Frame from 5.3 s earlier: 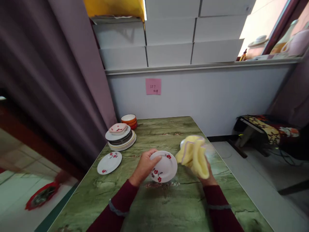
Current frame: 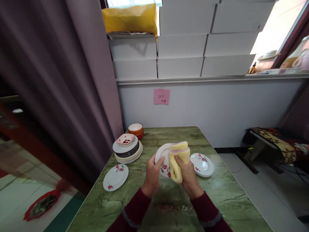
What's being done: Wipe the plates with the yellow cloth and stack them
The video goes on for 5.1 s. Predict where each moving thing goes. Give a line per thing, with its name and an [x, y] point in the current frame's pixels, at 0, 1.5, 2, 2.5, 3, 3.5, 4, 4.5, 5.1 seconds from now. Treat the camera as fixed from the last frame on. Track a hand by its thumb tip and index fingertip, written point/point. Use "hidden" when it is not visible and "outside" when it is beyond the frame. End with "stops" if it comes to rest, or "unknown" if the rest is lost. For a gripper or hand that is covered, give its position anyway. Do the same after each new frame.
yellow cloth: [178, 159] [180, 163] [177, 153] [175, 154] [172, 156] [167, 168] [167, 166] [188, 156] [179, 169]
white plate with red flowers: [167, 160] [172, 177] [165, 157] [158, 159] [168, 165] [167, 160] [168, 161] [162, 165] [168, 175]
left hand: [166, 156]/[166, 153] [174, 160]/[175, 164] [161, 147]/[164, 149] [149, 152]/[154, 151] [164, 154]/[168, 152] [156, 153]/[164, 154] [156, 154]/[164, 154] [154, 153]/[158, 154] [170, 157]/[173, 164]
right hand: [174, 156]/[175, 154] [176, 166]/[172, 159] [174, 151]/[173, 150] unknown

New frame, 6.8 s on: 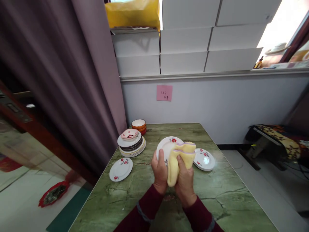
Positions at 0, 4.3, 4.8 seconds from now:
yellow cloth: [180, 160] hidden [185, 165]
white plate with red flowers: [169, 151] [121, 168] [121, 168]
white plate with red flowers: [203, 159] [205, 154] [181, 173]
left hand: [162, 149]/[164, 147] [195, 149]/[191, 147] [183, 160]/[186, 160]

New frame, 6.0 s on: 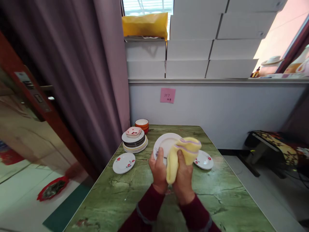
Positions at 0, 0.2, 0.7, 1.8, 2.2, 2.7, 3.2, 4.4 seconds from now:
yellow cloth: [182, 155] [184, 161] [180, 154] [197, 170] [169, 165] [167, 170] [167, 174] [174, 172]
white plate with red flowers: [167, 150] [169, 156] [165, 164] [152, 160] [166, 175] [169, 168] [167, 165] [164, 178]
left hand: [163, 148]/[165, 146] [167, 157]/[168, 155] [162, 151]/[167, 152] [147, 157]/[149, 154] [163, 163]/[169, 158] [160, 162]/[169, 159] [157, 160]/[168, 157] [164, 164]/[166, 166]
right hand: [180, 150]/[179, 148] [180, 155]/[181, 152] [174, 152]/[172, 149] [197, 164]/[199, 159] [176, 164]/[176, 151] [169, 174]/[163, 164] [169, 175]/[162, 165] [172, 171]/[171, 165]

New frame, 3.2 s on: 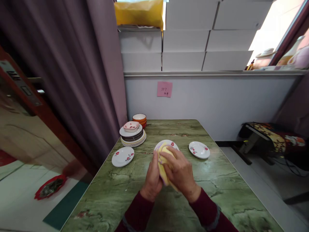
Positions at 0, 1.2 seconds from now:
yellow cloth: [166, 162] [173, 160]
white plate with red flowers: [166, 155] [163, 167]
left hand: [156, 151]/[166, 148] [163, 153]/[165, 156]
right hand: [167, 164]/[161, 155] [171, 159]/[169, 155]

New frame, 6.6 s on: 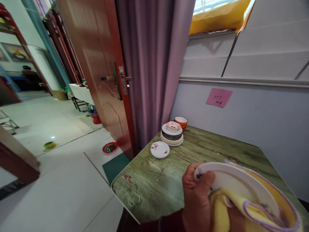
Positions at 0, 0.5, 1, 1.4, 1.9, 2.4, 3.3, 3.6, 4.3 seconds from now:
yellow cloth: [246, 209] [246, 207] [246, 204] [246, 202] [233, 195] [221, 187] [208, 184] [215, 166] [237, 176]
white plate with red flowers: [234, 190] [220, 212] [223, 205] [230, 192] [217, 201] [206, 178] [202, 165] [206, 178] [203, 177]
left hand: [215, 176]/[210, 176] [230, 218]/[233, 222] [223, 191]/[220, 203] [221, 187]/[221, 184] [216, 178]/[219, 185] [206, 168]/[207, 164] [193, 155]/[198, 156] [200, 161]/[206, 162] [195, 158]/[197, 159]

